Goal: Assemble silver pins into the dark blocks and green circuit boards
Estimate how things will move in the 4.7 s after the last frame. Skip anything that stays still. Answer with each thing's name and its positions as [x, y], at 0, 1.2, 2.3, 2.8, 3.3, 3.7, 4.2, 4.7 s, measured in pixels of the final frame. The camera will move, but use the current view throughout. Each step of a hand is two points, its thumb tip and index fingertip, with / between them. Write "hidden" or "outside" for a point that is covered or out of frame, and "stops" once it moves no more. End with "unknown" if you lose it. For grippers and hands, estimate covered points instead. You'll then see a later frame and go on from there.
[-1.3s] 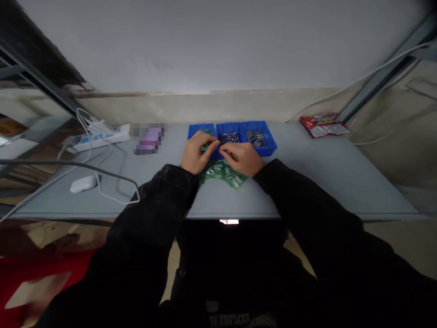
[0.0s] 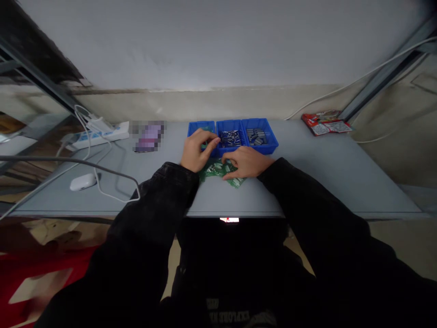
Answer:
green circuit board: [227, 169] [229, 169] [224, 143] [220, 136] [222, 137] [223, 142] [222, 139] [221, 138]
left hand: [219, 139]/[218, 143] [220, 140]/[218, 144] [226, 150]/[221, 145] [223, 144]/[217, 131] [220, 140]/[220, 134] [223, 144]/[222, 139] [219, 141]/[213, 130] [218, 138]/[218, 137]
right hand: [223, 179]/[225, 166] [226, 171]/[227, 174] [226, 145]/[231, 148] [230, 142]/[223, 139] [233, 141]/[227, 132] [229, 141]/[228, 144] [229, 142]/[227, 134] [226, 145]/[225, 142]

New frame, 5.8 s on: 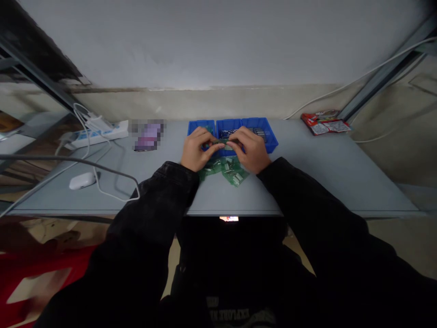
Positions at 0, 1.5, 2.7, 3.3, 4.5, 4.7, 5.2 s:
green circuit board: [223, 142] [224, 138] [225, 137] [228, 134] [225, 139] stops
left hand: [227, 145]/[216, 147] [224, 143]/[217, 146] [221, 141]/[217, 138] [216, 139]/[220, 133] [218, 138]/[215, 133] [218, 138]/[214, 131] [215, 136]/[219, 135]
right hand: [229, 142]/[228, 145] [229, 142]/[229, 133] [230, 139]/[230, 138] stops

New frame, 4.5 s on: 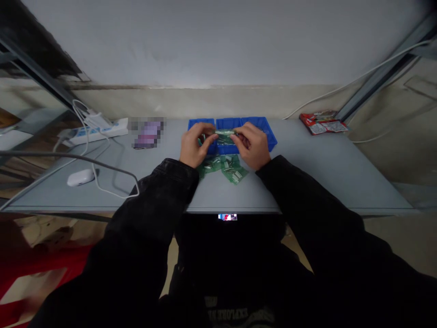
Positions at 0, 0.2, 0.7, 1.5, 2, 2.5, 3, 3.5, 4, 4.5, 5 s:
left hand: [218, 135]/[215, 131] [218, 135]/[214, 129] [215, 134]/[219, 133] [215, 136]/[218, 133] [215, 135]/[217, 136] [225, 142]/[220, 139] [224, 140]/[221, 140] stops
right hand: [231, 135]/[232, 137] [231, 135]/[231, 134] [233, 135]/[231, 134] [239, 135]/[230, 132] [230, 138]/[229, 134] [232, 136]/[230, 136] [231, 137]/[230, 136] [230, 137]/[230, 137] [228, 139]/[229, 141] stops

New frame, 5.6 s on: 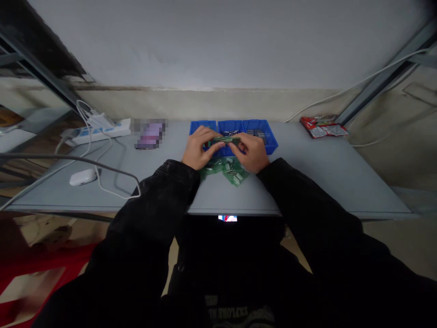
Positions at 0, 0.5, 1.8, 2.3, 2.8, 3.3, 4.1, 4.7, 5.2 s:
right hand: [230, 144]/[229, 144] [228, 145]/[237, 152] stops

